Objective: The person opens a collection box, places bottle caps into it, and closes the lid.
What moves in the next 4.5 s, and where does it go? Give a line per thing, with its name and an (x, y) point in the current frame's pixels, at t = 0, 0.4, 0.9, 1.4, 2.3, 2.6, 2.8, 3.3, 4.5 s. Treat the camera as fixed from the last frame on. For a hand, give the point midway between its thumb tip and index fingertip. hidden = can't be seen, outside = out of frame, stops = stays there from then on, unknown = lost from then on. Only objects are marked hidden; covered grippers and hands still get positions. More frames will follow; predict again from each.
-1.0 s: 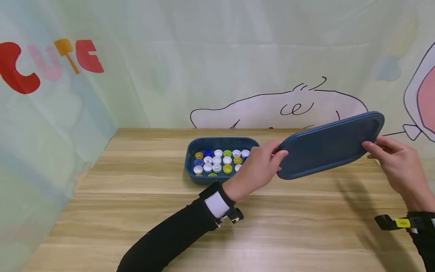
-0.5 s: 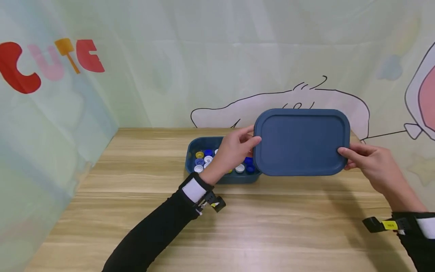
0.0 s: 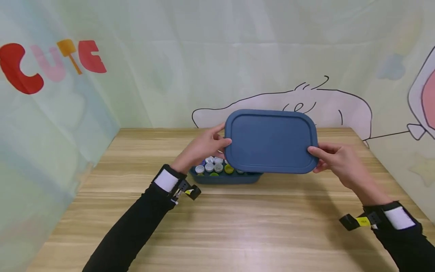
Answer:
blue plastic lid: (271, 141) (249, 146) (233, 149) (227, 150) (226, 152) (226, 153) stops
left hand: (236, 131) (217, 143) (203, 148) (198, 150) (196, 149) (197, 150) (197, 152) stops
right hand: (313, 148) (288, 153) (271, 155) (265, 156) (263, 157) stops

